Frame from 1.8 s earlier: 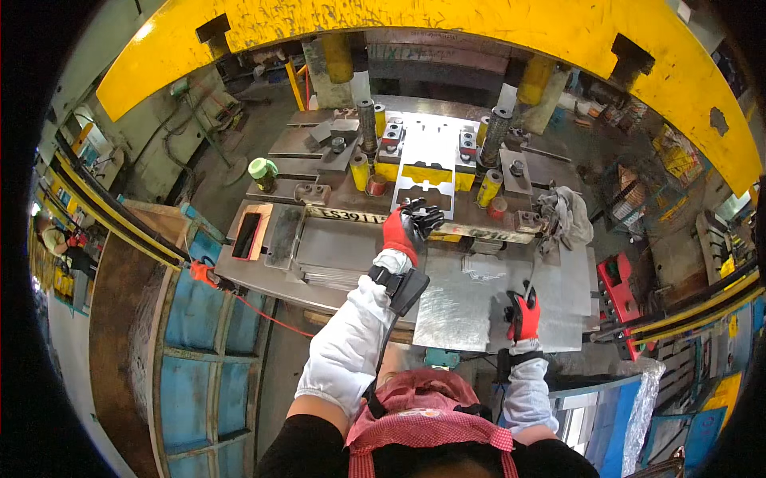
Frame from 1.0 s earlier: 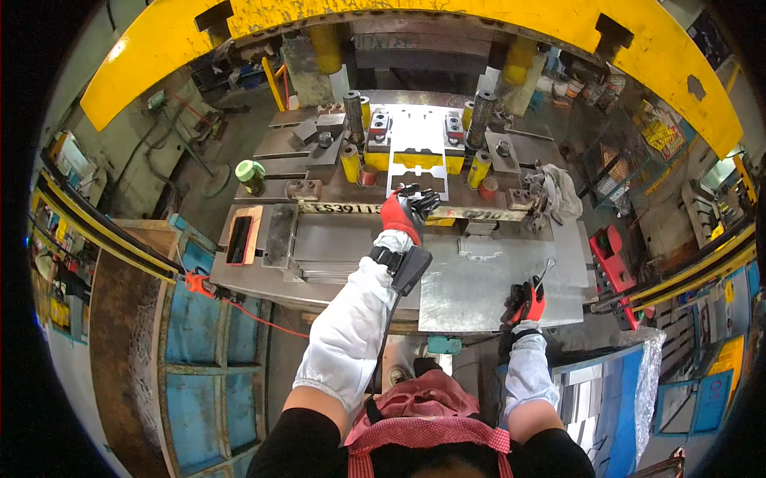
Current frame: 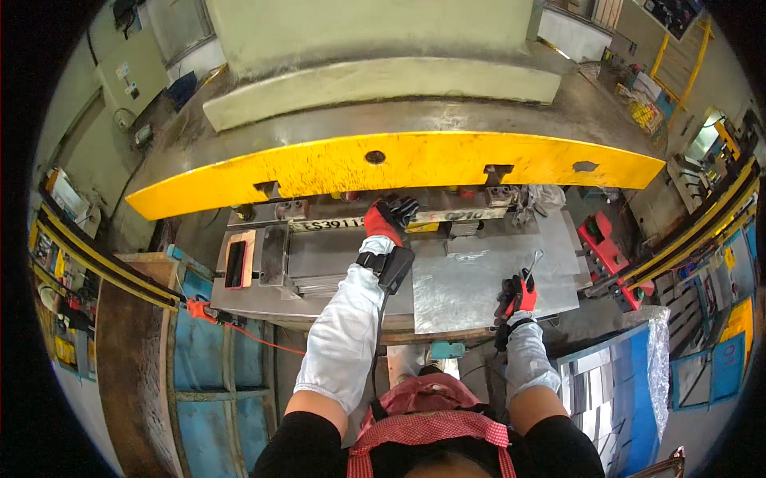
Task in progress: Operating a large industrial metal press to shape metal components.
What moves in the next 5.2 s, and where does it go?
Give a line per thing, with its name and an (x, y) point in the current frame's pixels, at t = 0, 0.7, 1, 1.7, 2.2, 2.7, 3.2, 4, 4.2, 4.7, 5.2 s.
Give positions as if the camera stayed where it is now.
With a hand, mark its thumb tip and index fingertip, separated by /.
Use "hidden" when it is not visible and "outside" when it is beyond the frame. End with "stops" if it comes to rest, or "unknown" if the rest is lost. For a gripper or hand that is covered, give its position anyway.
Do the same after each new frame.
metal pickup tool with round head: (531, 269) (532, 270) (521, 263) (456, 189) (498, 269) (475, 264) (406, 239) (448, 270) (442, 230) (422, 212) (519, 249)
metal sheet with cutouts: (398, 165) (397, 166) (397, 162) (377, 210) (140, 384) hidden hidden hidden hidden hidden hidden
rectangular metal sheet: (326, 255) (326, 255) (326, 255) (326, 255) (326, 255) (326, 255) (326, 255) (394, 200) (413, 166) (394, 158) (397, 163)
left hand: (386, 199)/(397, 193) (388, 195)/(394, 194) (383, 198)/(398, 194) (355, 273)/(358, 256) (176, 400)/(172, 396) (294, 353)/(303, 347) (357, 300)/(372, 292) (378, 228)/(383, 224) (390, 189)/(392, 187) (379, 198)/(393, 195) (383, 193)/(395, 189)
right hand: (518, 278)/(523, 270) (520, 278)/(520, 275) (510, 283)/(514, 268) (465, 210)/(456, 205) (507, 288)/(499, 283) (485, 286)/(478, 270) (432, 256)/(425, 247) (474, 303)/(458, 282) (459, 266)/(447, 251) (452, 242)/(443, 238) (505, 270)/(512, 255)

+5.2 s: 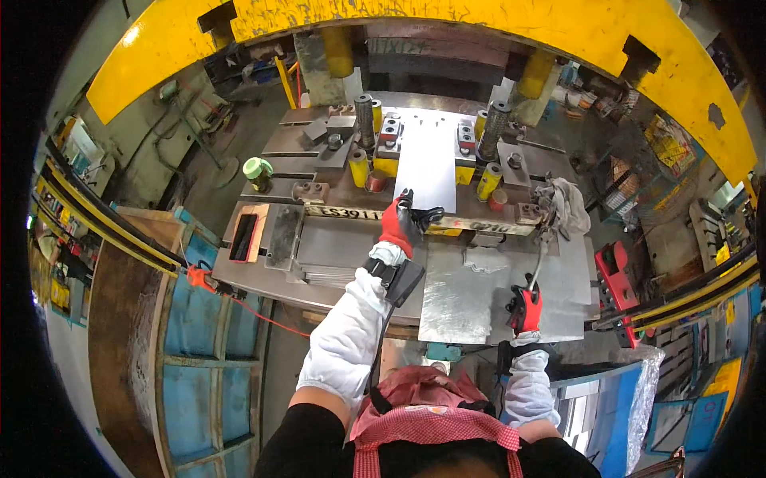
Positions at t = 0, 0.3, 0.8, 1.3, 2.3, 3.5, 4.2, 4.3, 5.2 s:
metal pickup tool with round head: (536, 270) (544, 286) (543, 288) (544, 286) (543, 285) (507, 221) (518, 294) (522, 296) (534, 299)
rectangular metal sheet: (427, 163) (426, 161) (425, 163) (428, 160) (432, 166) (434, 181) (422, 145) (427, 145) (423, 169)
left hand: (406, 191)/(420, 188) (406, 190)/(420, 187) (404, 187)/(419, 185) (404, 186)/(417, 186) (409, 188)/(420, 186) (394, 202)/(405, 201) (395, 168)/(405, 173) (395, 169)/(405, 174) (346, 317)/(343, 297)
right hand: (518, 290)/(527, 275) (528, 296)/(534, 287) (528, 295)/(534, 287) (527, 295)/(534, 287) (527, 294)/(533, 287) (513, 255)/(505, 239) (514, 314)/(508, 305) (516, 316)/(510, 306) (523, 312)/(524, 303)

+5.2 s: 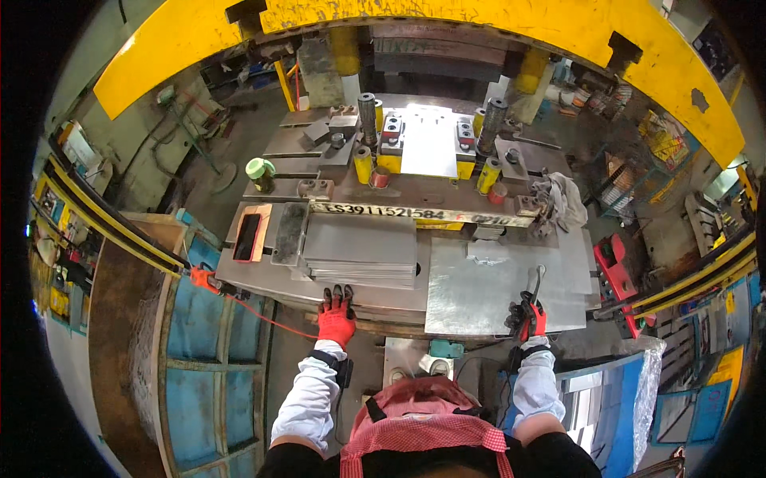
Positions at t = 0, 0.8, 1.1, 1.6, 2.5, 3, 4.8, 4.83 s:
metal pickup tool with round head: (536, 289) (536, 290) (535, 289) (536, 287) (509, 230) (459, 139) (469, 163) (467, 162)
rectangular metal sheet: (429, 142) (429, 142) (429, 142) (429, 142) (429, 142) (480, 140) (478, 152) (473, 150)
left hand: (351, 313)/(348, 293) (351, 313)/(348, 291) (351, 312)/(346, 292) (350, 312)/(346, 288) (355, 316)/(345, 298) (408, 221)/(417, 222) (394, 192)/(425, 189) (396, 194)/(425, 191)
right hand: (526, 302)/(526, 295) (525, 301)/(525, 295) (525, 303)/(525, 294) (526, 300)/(525, 293) (502, 259)/(503, 242) (467, 166)/(458, 164) (471, 185)/(464, 184) (465, 181)/(460, 180)

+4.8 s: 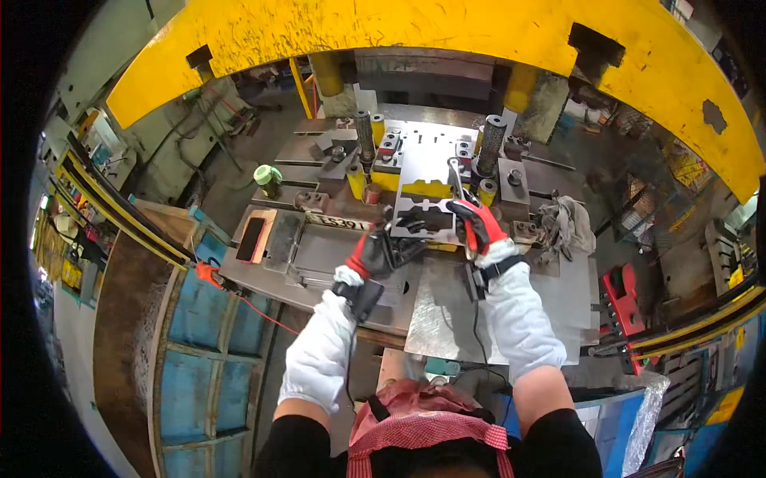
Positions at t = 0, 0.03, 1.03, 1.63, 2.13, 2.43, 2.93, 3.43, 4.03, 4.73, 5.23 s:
metal pickup tool with round head: (458, 185) (457, 184) (536, 309) (538, 315) (539, 311) (539, 313) (539, 313) (538, 313) (442, 175) (493, 307) (500, 296)
rectangular metal sheet: (426, 185) (424, 181) (395, 182) (393, 186) (396, 186) (396, 189) (406, 180) (405, 197) (397, 207) (125, 329) hidden
left hand: (377, 212)/(412, 210) (381, 214)/(412, 213) (405, 209)/(419, 208) (405, 208)/(416, 207) (406, 210)/(418, 208) (403, 210)/(418, 208) (401, 207)/(417, 207) (402, 205)/(416, 208) (396, 242)/(411, 238) (157, 341)/(163, 335) (276, 351)/(280, 343)
right hand: (458, 208)/(453, 207) (453, 204)/(449, 203) (521, 321)/(526, 315) (527, 319)/(529, 315) (526, 319)/(528, 314) (525, 319)/(529, 314) (523, 320)/(530, 313) (524, 320)/(527, 315) (449, 203)/(441, 196) (493, 332)/(489, 320) (496, 322)/(492, 307)

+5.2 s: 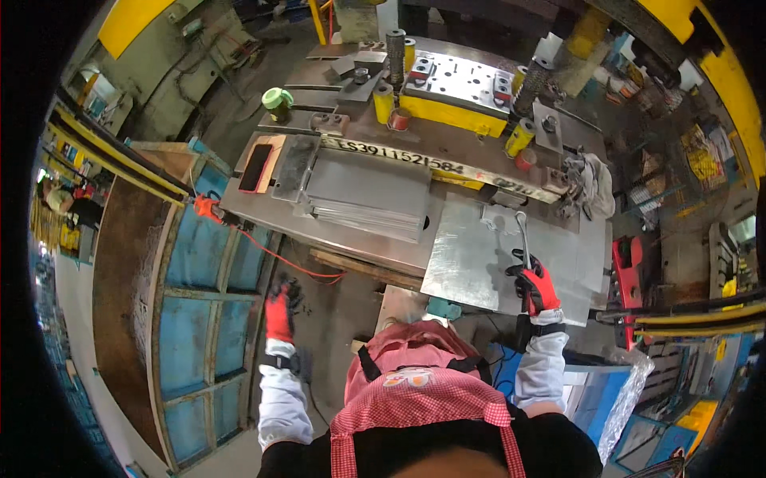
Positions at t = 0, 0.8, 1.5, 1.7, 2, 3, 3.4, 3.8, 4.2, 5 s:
metal pickup tool with round head: (525, 243) (440, 179) (499, 189) (500, 177) (493, 177) (559, 272) stops
rectangular metal sheet: (366, 183) (364, 182) (466, 112) (468, 104) (459, 103) stops
left hand: (280, 288)/(284, 280) (367, 205)/(377, 204) (429, 118)/(433, 115) (418, 114)/(436, 116) (428, 136)/(442, 137) (430, 128)/(447, 134) (429, 128)/(446, 133) (429, 128)/(443, 131) (415, 133)/(428, 132) (430, 126)/(445, 132)
right hand: (519, 269)/(515, 253) (457, 210)/(449, 192) (506, 226)/(496, 213) (508, 209)/(498, 203) (508, 210)/(501, 205) (545, 275)/(545, 275) stops

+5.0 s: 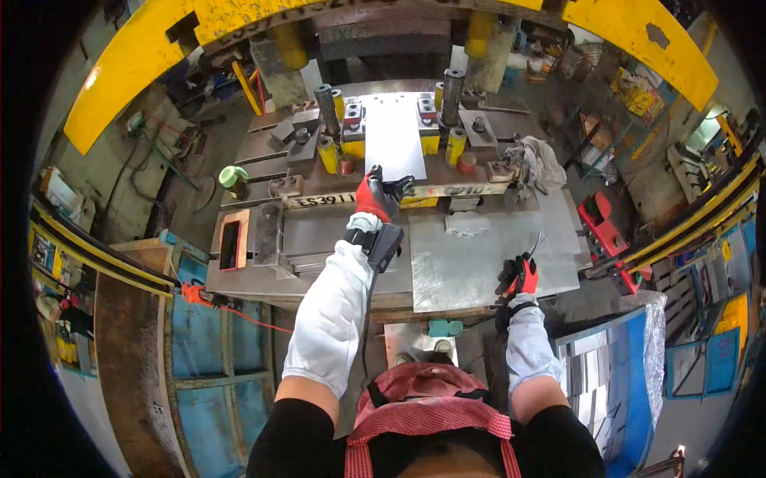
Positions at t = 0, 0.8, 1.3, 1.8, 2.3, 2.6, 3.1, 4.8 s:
metal pickup tool with round head: (533, 251) (431, 120) (491, 243) (509, 252) (521, 254) (524, 253) (521, 253) (522, 259)
rectangular metal sheet: (394, 137) (391, 147) (396, 131) (401, 124) (394, 121) stops
left hand: (377, 163)/(391, 164) (376, 179)/(385, 174) (375, 162)/(386, 162) (376, 153)/(384, 150) (338, 303)/(324, 286) (333, 310)/(323, 286) (332, 306)/(323, 288) (329, 306)/(318, 292)
right hand: (522, 260)/(521, 258) (439, 138)/(434, 141) (491, 260)/(483, 256) (500, 269)/(495, 267) (512, 264)/(510, 261) (513, 262)/(512, 261) (511, 261)/(511, 266) (505, 271)/(508, 261)

